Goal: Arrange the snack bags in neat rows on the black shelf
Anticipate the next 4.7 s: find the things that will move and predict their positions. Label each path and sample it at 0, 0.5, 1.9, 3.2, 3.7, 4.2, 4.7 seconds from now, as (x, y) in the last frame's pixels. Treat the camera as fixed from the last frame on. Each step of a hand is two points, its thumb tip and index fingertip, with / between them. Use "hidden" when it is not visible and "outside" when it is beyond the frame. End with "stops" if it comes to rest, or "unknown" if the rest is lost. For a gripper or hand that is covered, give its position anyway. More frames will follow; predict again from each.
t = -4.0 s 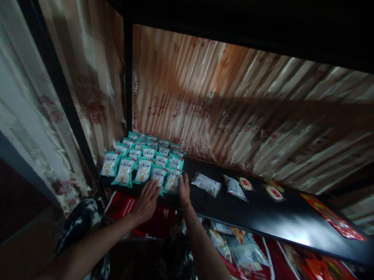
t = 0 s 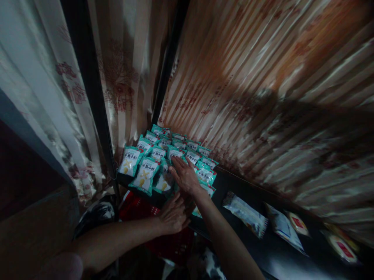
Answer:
left hand: (192, 221)/(197, 203) (192, 224)/(196, 209) (195, 215)/(201, 198) (198, 240)/(204, 227) (201, 237)/(206, 219) (200, 228)/(208, 214) (190, 209)/(192, 191)
right hand: (170, 169)/(169, 159) (180, 177)/(179, 165) (211, 197)/(213, 186) (209, 210)/(206, 198) (208, 212)/(205, 198) (207, 208)/(205, 197) (205, 203)/(205, 194)

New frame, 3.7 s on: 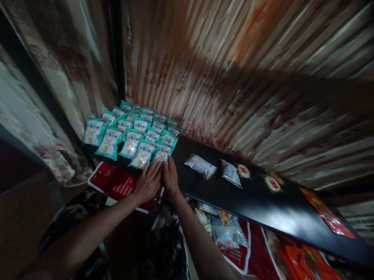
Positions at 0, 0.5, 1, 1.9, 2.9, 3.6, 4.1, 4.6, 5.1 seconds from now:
left hand: (159, 181)/(164, 168) (159, 175)/(165, 163) (151, 162)/(151, 147) (152, 157)/(151, 143) (150, 156)/(151, 144) (151, 156)/(152, 143) (149, 157)/(149, 142) (110, 145)/(101, 133) (112, 145)/(102, 134)
right hand: (166, 162)/(168, 156) (165, 160)/(169, 155) (164, 157)/(169, 153) (162, 157)/(172, 155) (158, 156)/(169, 150) (153, 156)/(170, 148) (149, 158)/(156, 147) stops

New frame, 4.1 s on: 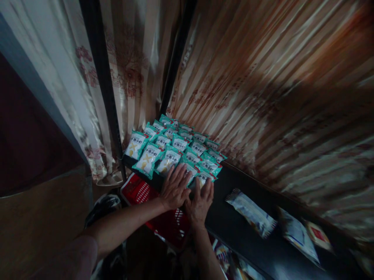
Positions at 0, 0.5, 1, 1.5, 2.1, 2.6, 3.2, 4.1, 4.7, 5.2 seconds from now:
teal and white snack bag: (148, 160) (149, 156) (150, 156) (151, 151) (154, 148) (154, 148) (155, 152) (154, 151) (151, 156) (151, 156)
left hand: (189, 190)/(191, 172) (149, 165)/(144, 153) (151, 165)/(144, 153) (151, 158)/(147, 147) (154, 155)/(150, 145) (153, 155)/(155, 149) (155, 159)/(156, 151) (158, 162)/(158, 148) (169, 177)/(174, 164) (184, 192)/(192, 181)
right hand: (187, 189)/(196, 178) (185, 187)/(195, 178) (184, 187)/(195, 178) (184, 186)/(195, 178) (185, 186)/(194, 177) (185, 186)/(194, 177) (185, 186)/(194, 177) (185, 186)/(194, 177) (186, 187)/(195, 178) (190, 189)/(206, 181)

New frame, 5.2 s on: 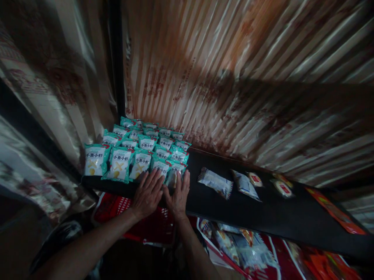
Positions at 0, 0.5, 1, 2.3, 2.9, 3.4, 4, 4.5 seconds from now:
white snack bag with orange printed front: (216, 183) (216, 183) (216, 183) (210, 183) (204, 185) stops
left hand: (160, 191)/(165, 178) (163, 191)/(167, 178) (173, 200)/(181, 188) (214, 211)/(217, 196) (207, 205)/(206, 189) (210, 204)/(205, 194) stops
right hand: (166, 185)/(177, 172) (168, 184)/(178, 171) (179, 186)/(183, 175) (217, 197)/(218, 186) (213, 202)/(215, 194) stops

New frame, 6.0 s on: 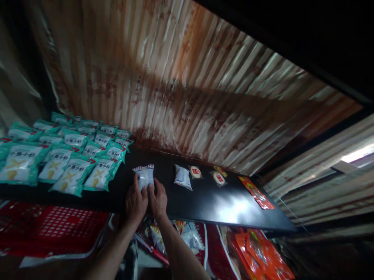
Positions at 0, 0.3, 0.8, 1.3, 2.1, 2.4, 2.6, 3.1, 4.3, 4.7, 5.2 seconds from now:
white snack bag with orange printed front: (144, 178) (149, 180) (148, 180) (148, 180) (148, 181) (148, 180) (149, 179) (147, 179) (149, 183) (148, 183) (148, 186)
left hand: (144, 186)/(136, 176) (144, 186)/(139, 178) (143, 186)/(140, 181) (142, 185)/(138, 180) (142, 186)/(138, 181) (141, 186)/(138, 181) (141, 186)/(138, 181) (140, 186)/(138, 180) (141, 186)/(140, 184) (140, 187)/(138, 179) (141, 188)/(141, 185)
right hand: (152, 186)/(154, 181) (151, 187)/(153, 185) (150, 186)/(151, 189) (151, 187)/(151, 189) (150, 187)/(150, 190) (150, 187)/(150, 189) (150, 187)/(150, 189) (150, 185)/(150, 189) (151, 186)/(153, 182) stops

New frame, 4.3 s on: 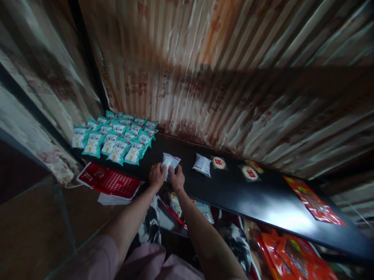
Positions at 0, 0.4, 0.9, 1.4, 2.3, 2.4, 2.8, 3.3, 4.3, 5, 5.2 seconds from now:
white snack bag with orange printed front: (170, 165) (170, 164) (169, 167) (167, 166) (168, 165) (168, 167) (165, 166) (167, 166) (159, 165) (160, 161) (162, 163)
left hand: (164, 166)/(163, 165) (163, 167)/(162, 161) (163, 167)/(164, 165) (164, 165)/(162, 161) (165, 159)/(164, 160) (166, 161)/(164, 163) (162, 160)/(160, 163) (163, 160)/(162, 161) (157, 157)/(158, 159) (156, 159)/(158, 154) (159, 164)/(159, 157)
right hand: (172, 167)/(174, 165) (174, 165)/(175, 163) (174, 166)/(175, 164) (172, 166)/(172, 162) (169, 168)/(169, 165) (170, 170)/(169, 166) (172, 173)/(175, 167) (176, 174)/(180, 166) (164, 172)/(164, 165) (160, 167)/(159, 165) (164, 166)/(163, 165)

